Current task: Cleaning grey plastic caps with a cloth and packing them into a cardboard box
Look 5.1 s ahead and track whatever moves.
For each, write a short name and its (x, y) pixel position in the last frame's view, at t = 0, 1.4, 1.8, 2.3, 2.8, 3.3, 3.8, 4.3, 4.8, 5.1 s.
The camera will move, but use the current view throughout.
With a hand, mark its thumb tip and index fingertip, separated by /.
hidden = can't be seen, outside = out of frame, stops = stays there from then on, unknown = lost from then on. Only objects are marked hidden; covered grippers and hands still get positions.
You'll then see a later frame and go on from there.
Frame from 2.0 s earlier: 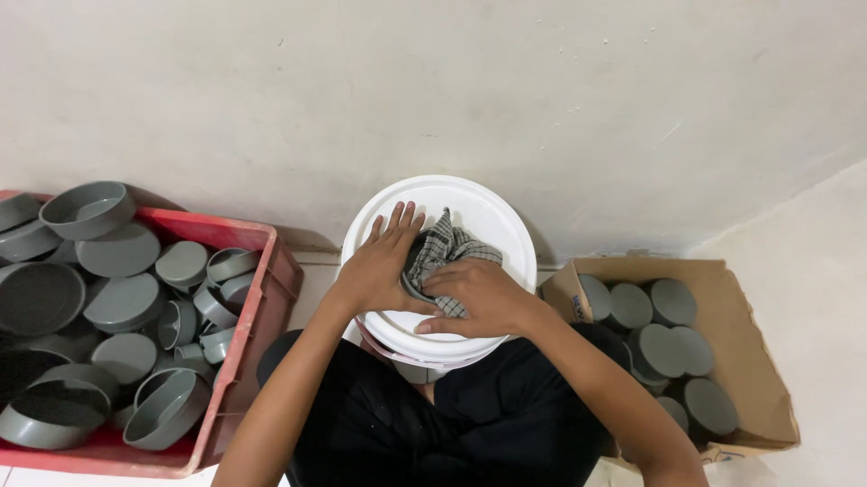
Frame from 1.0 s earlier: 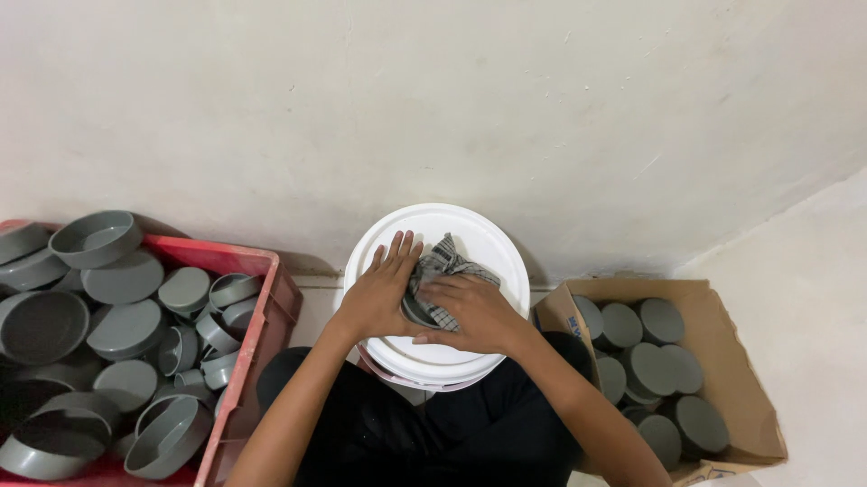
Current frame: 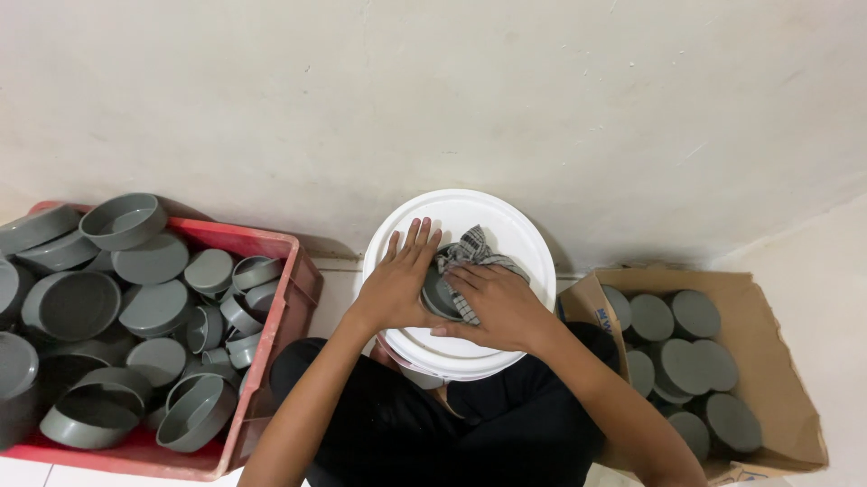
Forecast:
grey plastic cap: (458, 283) (461, 282) (463, 280) (461, 281) (465, 263) (461, 289) (460, 294) (455, 286) (456, 285) (468, 281)
checkered cloth: (474, 261) (503, 255) (498, 232) (507, 234) (507, 234) (507, 234) (507, 234) (507, 234) (507, 234) (512, 246)
left hand: (451, 330)/(441, 232) (462, 339)/(443, 232) (462, 337)/(443, 231) (444, 342)/(433, 232) (433, 302)/(448, 220) (431, 289)/(448, 271) (443, 282)/(424, 297) (436, 322)/(426, 254) (456, 343)/(444, 233) (468, 336)/(463, 234)
right hand: (434, 332)/(445, 280) (512, 247)/(493, 233) (496, 249)/(493, 222) (474, 336)/(479, 234) (468, 310)/(481, 222) (509, 297)/(481, 269) (489, 287)/(491, 303) (478, 322)/(488, 263) (531, 288)/(527, 262) (515, 270)/(518, 257)

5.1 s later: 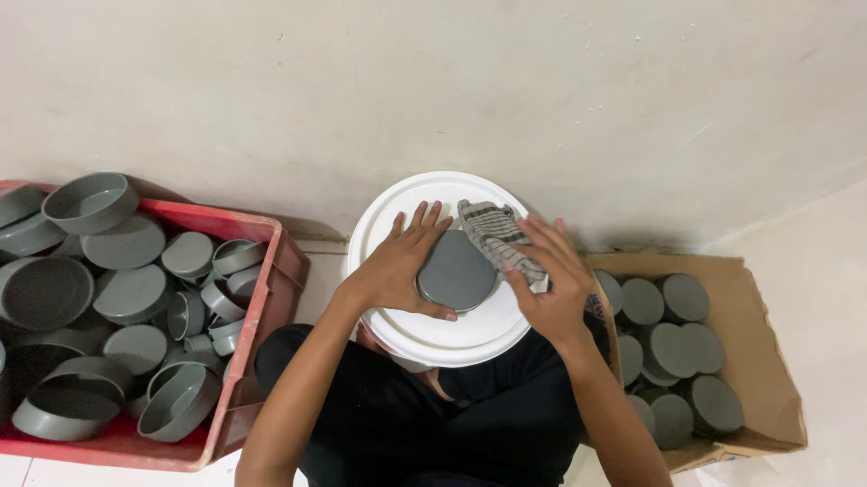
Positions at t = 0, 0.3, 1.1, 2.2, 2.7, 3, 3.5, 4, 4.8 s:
checkered cloth: (501, 242) (475, 246) (474, 235) (492, 234) (502, 235) (498, 241) (496, 239) (490, 244) (506, 230)
right hand: (506, 261)/(510, 247) (455, 278)/(452, 252) (476, 264)/(470, 244) (444, 294)/(446, 252) (450, 306)/(457, 244) (441, 321)/(435, 266) (446, 311)/(439, 259) (441, 322)/(433, 273) (450, 298)/(454, 244)

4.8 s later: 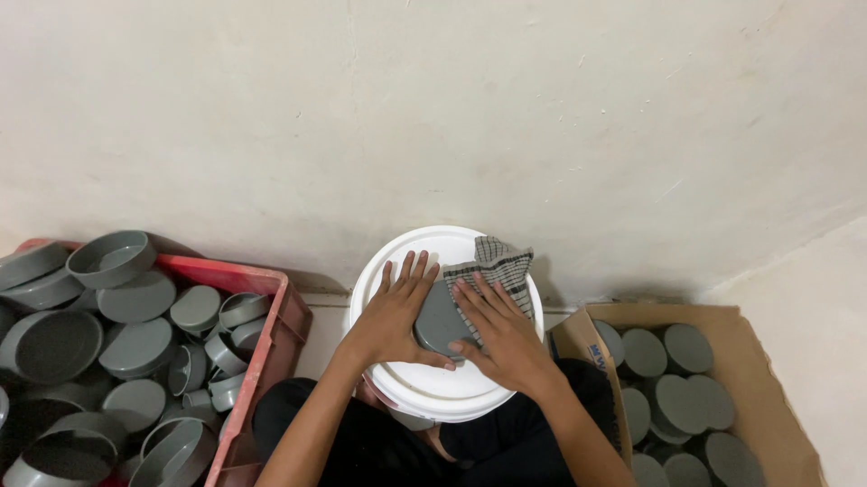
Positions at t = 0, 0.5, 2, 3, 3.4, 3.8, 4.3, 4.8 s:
checkered cloth: (494, 277) (490, 291) (491, 278) (496, 288) (487, 293) (499, 272) (499, 287) (494, 296)
right hand: (448, 345)/(451, 293) (462, 363)/(453, 316) (431, 355)/(435, 300) (470, 358)/(461, 317) (434, 383)/(429, 328) (453, 338)/(456, 286) (464, 357)/(462, 308) (455, 375)/(447, 334)

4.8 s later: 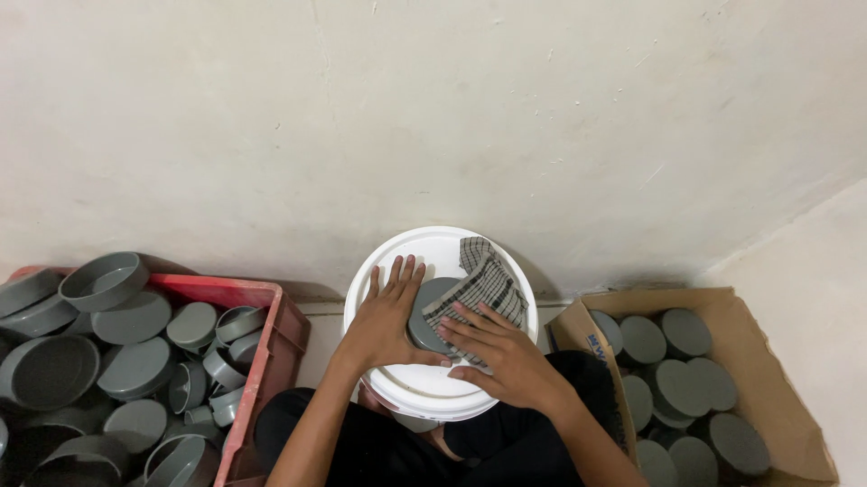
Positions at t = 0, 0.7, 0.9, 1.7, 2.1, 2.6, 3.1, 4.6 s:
checkered cloth: (482, 292) (485, 280) (485, 274) (478, 291) (486, 275) (486, 291) (481, 297) (487, 281)
right hand: (448, 372)/(438, 333) (457, 347)/(448, 318) (433, 342)/(432, 293) (419, 378)/(412, 322) (451, 338)/(445, 294) (463, 362)/(450, 328) (438, 388)/(428, 344) (458, 341)/(450, 312)

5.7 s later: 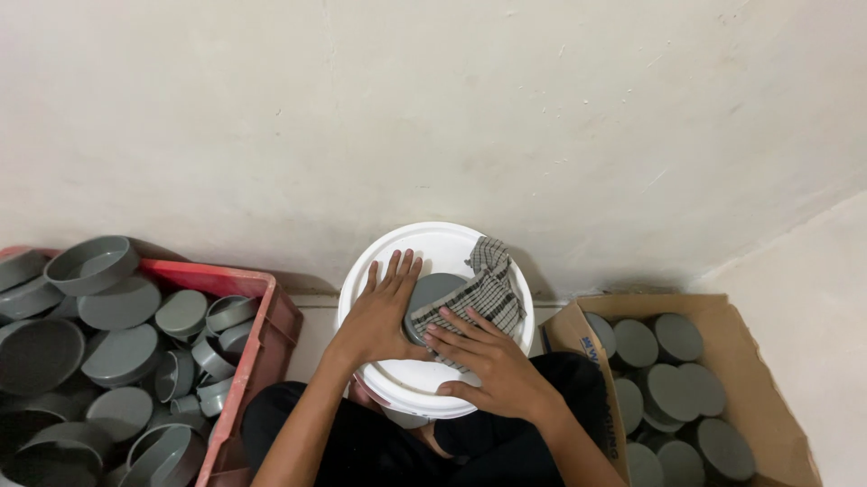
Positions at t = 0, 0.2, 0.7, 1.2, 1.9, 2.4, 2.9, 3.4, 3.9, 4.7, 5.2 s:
checkered cloth: (478, 296) (485, 286) (480, 294) (481, 284) (477, 286) (480, 278) (477, 275) (482, 284) (474, 282) (477, 278) (476, 286)
right hand: (437, 387)/(427, 336) (458, 359)/(448, 316) (438, 386)/(429, 339) (420, 370)/(417, 314) (421, 376)/(415, 322) (417, 350)/(421, 293) (442, 340)/(440, 293) (451, 368)/(442, 327) (420, 367)/(411, 317) (436, 343)/(429, 297) (419, 369)/(407, 316)

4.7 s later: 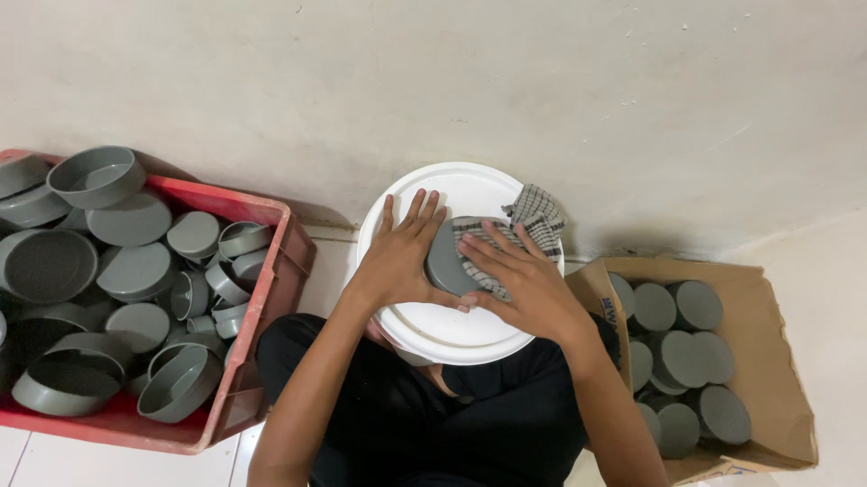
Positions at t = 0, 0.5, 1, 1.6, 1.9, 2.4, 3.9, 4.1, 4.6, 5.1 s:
grey plastic cap: (466, 258) (466, 258) (465, 261) (450, 265) (450, 263) (451, 257) (445, 264) (441, 271) (440, 273) (469, 280)
checkered cloth: (518, 233) (518, 243) (534, 228) (542, 227) (542, 227) (542, 227) (542, 227) (542, 227) (536, 233) (505, 248)
left hand: (469, 310)/(447, 211) (466, 310)/(446, 205) (466, 314)/(447, 210) (458, 326)/(400, 221) (435, 314)/(435, 213) (433, 307)/(431, 209) (424, 278)/(414, 239) (415, 309)/(417, 231) (433, 336)/(426, 217) (463, 343)/(470, 227)
right hand: (463, 298)/(459, 248) (444, 324)/(434, 267) (513, 243)/(511, 214) (469, 307)/(488, 220) (464, 306)/(484, 223) (463, 305)/(481, 222) (478, 286)/(472, 256) (469, 306)/(470, 251) (531, 266)/(522, 246) (438, 375)/(448, 311)

